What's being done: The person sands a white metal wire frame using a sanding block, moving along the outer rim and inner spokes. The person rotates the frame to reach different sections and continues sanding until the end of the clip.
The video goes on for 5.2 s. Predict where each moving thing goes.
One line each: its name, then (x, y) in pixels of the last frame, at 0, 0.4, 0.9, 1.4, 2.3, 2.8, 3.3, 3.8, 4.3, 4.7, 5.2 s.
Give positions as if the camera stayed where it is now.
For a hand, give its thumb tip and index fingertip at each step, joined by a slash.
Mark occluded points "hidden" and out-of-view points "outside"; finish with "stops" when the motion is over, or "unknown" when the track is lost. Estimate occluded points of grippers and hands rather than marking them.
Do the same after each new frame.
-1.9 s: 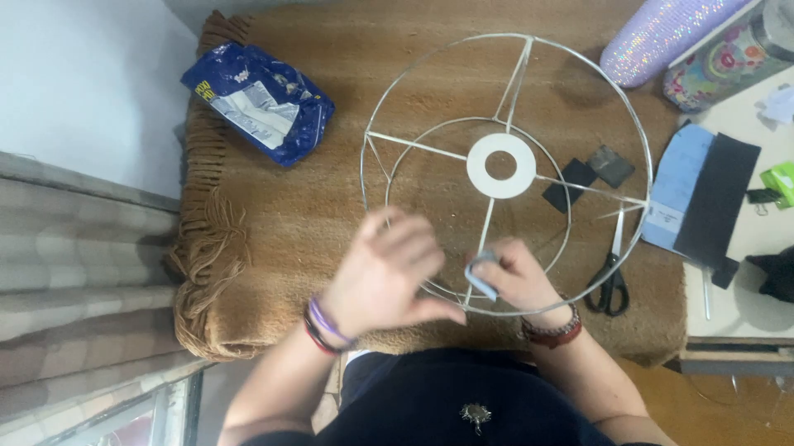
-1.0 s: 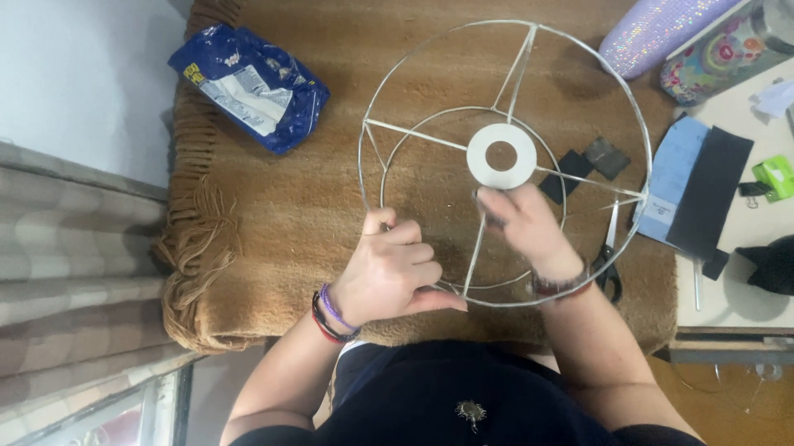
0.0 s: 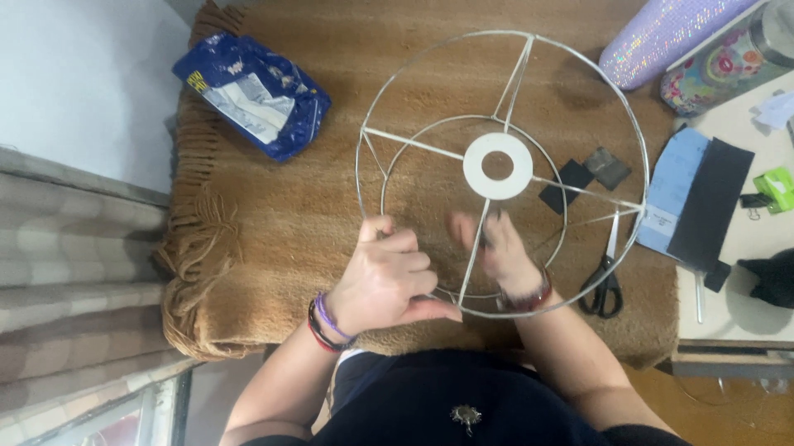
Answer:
white wire lampshade frame: (494, 181) (494, 184) (492, 181) (473, 180) (464, 188) (457, 183) (470, 182) stops
small blue-backed sandpaper piece: (489, 230) (475, 269) (483, 236) (520, 256) (449, 211) (432, 237) (435, 237) (441, 233) (471, 194) (480, 165) (476, 229)
left hand: (466, 318)/(418, 294) (467, 318)/(419, 294) (468, 313)/(419, 292) (420, 300)/(377, 269) (427, 306)/(411, 257) (418, 282)/(375, 235) (423, 284)/(384, 229) (425, 282)/(382, 223) (422, 275)/(416, 241) stops
right hand: (494, 222)/(475, 246) (456, 268)/(480, 306) (465, 230)/(485, 244) (520, 247)/(509, 267) (479, 231)/(447, 214) (469, 253)/(436, 248) (476, 247)/(445, 242) (471, 237)/(445, 240) (505, 214)/(474, 202) (504, 201)/(480, 188) (512, 244)/(482, 234)

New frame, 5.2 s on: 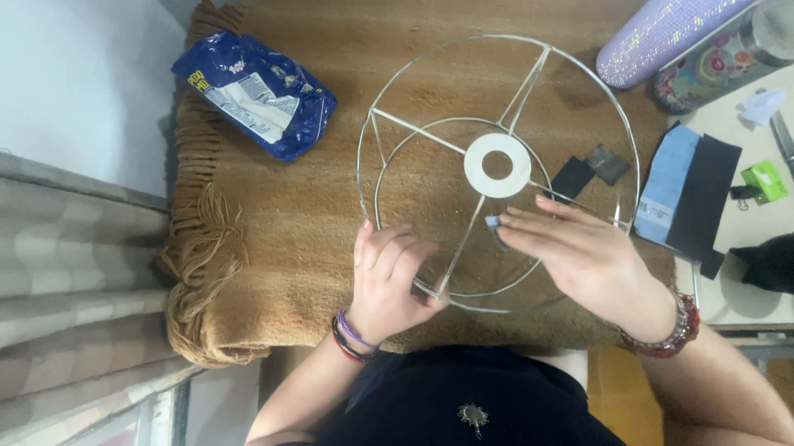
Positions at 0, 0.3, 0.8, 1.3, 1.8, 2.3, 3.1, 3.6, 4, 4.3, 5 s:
white wire lampshade frame: (491, 180) (493, 182) (496, 186) (502, 189) (490, 172) (476, 169) (551, 217) (540, 219) (554, 217) stops
small blue-backed sandpaper piece: (495, 228) (570, 226) (644, 271) (609, 281) (561, 274) (588, 274) (581, 252) (625, 232) hidden hidden hidden
left hand: (445, 278)/(432, 248) (458, 286)/(434, 246) (512, 304)/(474, 300) (465, 294)/(459, 247) (446, 293)/(436, 257) (410, 218)/(428, 205) (527, 304)/(540, 274) (510, 378)/(481, 297) (550, 392)/(488, 326) (553, 387)/(480, 325) (553, 382)/(480, 319)
right hand: (531, 242)/(502, 233) (586, 239)/(582, 197) (626, 286)/(631, 271) (631, 290)/(632, 279) (548, 272)/(555, 266) (576, 265)/(569, 266) (566, 291)/(562, 281) (615, 260)/(609, 247) (552, 357)/(545, 326) (554, 340)/(550, 319) (604, 282)/(602, 257)

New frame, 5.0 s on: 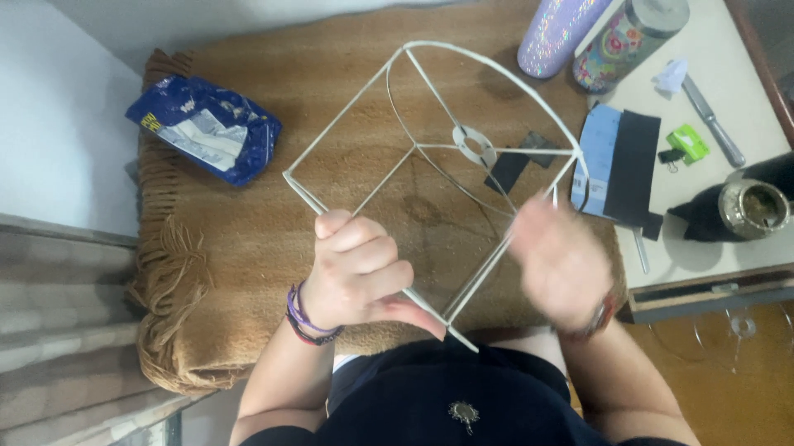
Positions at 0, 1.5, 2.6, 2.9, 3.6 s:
left hand: (451, 332)/(391, 288) (449, 319)/(389, 285) (452, 311)/(387, 275) (461, 320)/(392, 281) (458, 315)/(406, 279)
right hand: (518, 246)/(514, 224) (523, 244)/(512, 228) (522, 233)/(510, 204) (510, 251)/(502, 230) (487, 280)/(484, 271)

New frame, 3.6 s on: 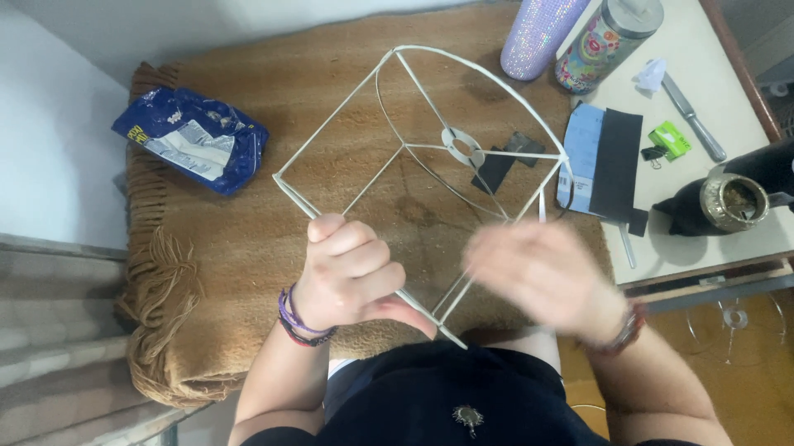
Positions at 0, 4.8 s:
white wire lampshade frame: (428, 185) (340, 120)
left hand: (442, 320)/(392, 286) (299, 203)/(332, 228)
right hand: (471, 284)/(468, 276) (445, 227)/(412, 217)

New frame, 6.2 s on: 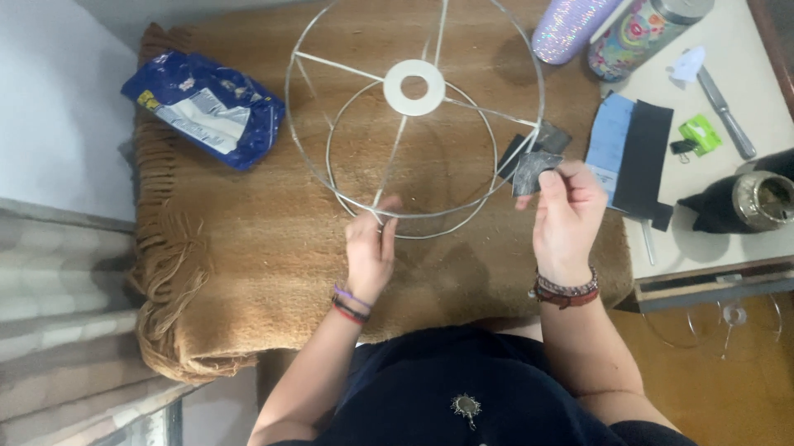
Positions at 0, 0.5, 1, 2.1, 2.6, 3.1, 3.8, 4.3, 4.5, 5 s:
white wire lampshade frame: (413, 107) (416, 113) (416, 113) (366, 112) (363, 110) (363, 107) (367, 91) (388, 118) stops
small blue-backed sandpaper piece: (535, 172) (469, 258) (436, 235) (443, 216) (443, 213) (434, 214) (443, 207) (437, 223) (421, 236) (398, 226)
left hand: (392, 219)/(392, 201) (440, 258)/(432, 242) (421, 246)/(430, 259) (425, 209)/(435, 188) (421, 202)/(436, 183) (419, 203)/(434, 184) (403, 192)/(420, 179) (386, 223)/(398, 206) (383, 221)/(381, 186) (379, 213)/(352, 232)
right hand: (545, 173)/(536, 172) (483, 251)/(484, 246) (430, 233)/(426, 227) (447, 220)/(436, 208) (444, 217)/(433, 202) (443, 220)/(431, 205) (458, 222)/(449, 209) (439, 227)/(441, 191) (422, 235)/(425, 219) (393, 226)/(410, 233)

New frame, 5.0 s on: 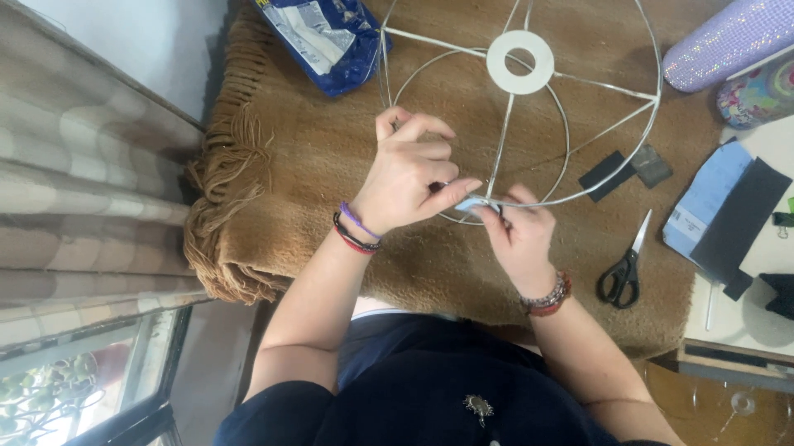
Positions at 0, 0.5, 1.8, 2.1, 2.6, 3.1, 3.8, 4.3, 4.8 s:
white wire lampshade frame: (510, 87) (513, 84) (494, 71) (490, 68) (492, 70) (492, 66) (491, 73) (464, 87) (463, 89)
small blue-backed sandpaper piece: (475, 204) (472, 212) (549, 191) (537, 170) (530, 182) (547, 192) (550, 169) (553, 151) (557, 158)
left hand: (479, 183)/(436, 194) (480, 182)/(436, 193) (536, 188)/(541, 171) (527, 186)/(542, 171) (514, 187)/(558, 173) (510, 186)/(558, 173) (512, 186)/(557, 173) (545, 205)/(568, 165) (518, 206)/(524, 196)
right hand: (471, 203)/(485, 215) (464, 203)/(484, 216) (543, 187)/(547, 208) (544, 184)/(549, 207) (540, 193)/(547, 215) (543, 183)/(564, 213) (534, 193)/(544, 213) (562, 161)/(555, 181) (561, 163)/(559, 187)

